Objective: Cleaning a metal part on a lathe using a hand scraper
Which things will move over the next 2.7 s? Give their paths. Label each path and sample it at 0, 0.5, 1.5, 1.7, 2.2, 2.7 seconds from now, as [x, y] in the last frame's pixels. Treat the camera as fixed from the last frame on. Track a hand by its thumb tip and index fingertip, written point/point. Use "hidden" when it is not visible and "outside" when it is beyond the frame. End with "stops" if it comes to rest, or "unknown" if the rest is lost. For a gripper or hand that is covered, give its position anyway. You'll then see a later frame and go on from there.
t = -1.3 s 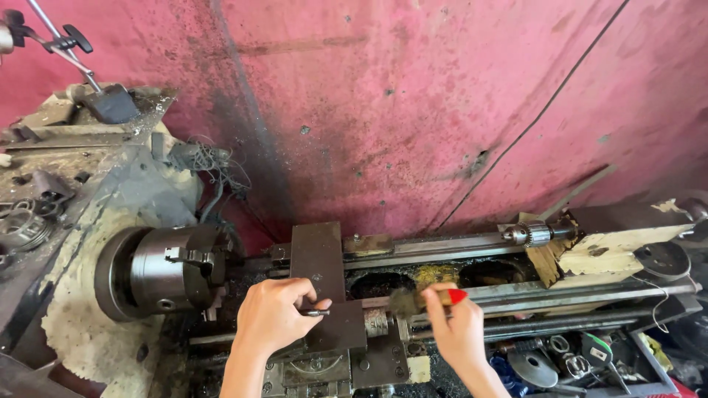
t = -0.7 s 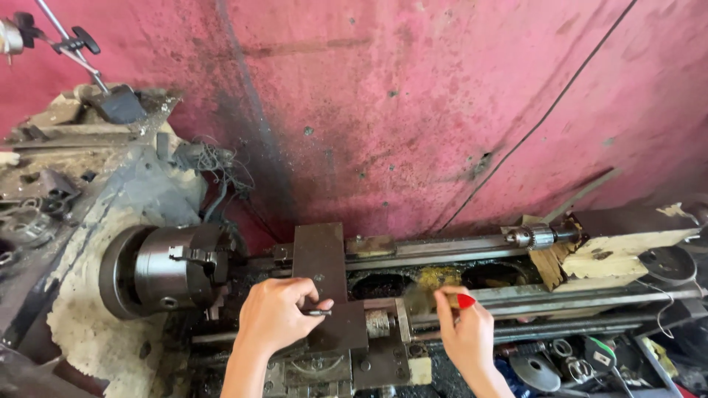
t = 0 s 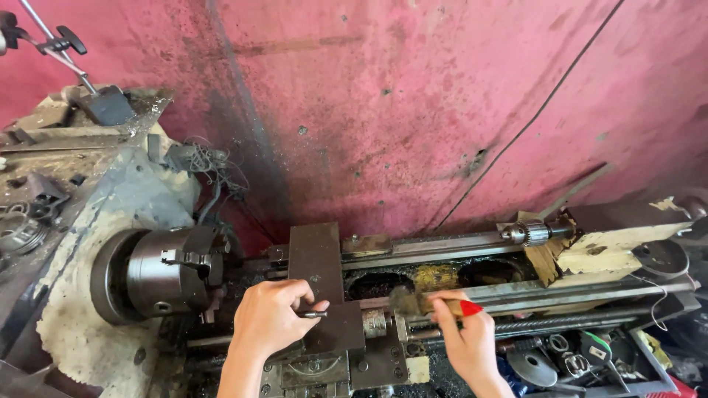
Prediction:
right hand: [440, 304]/[433, 299] [440, 303]/[434, 297] [433, 314]/[422, 311] [437, 305]/[433, 301] [439, 304]/[438, 298] [441, 297]/[437, 290]

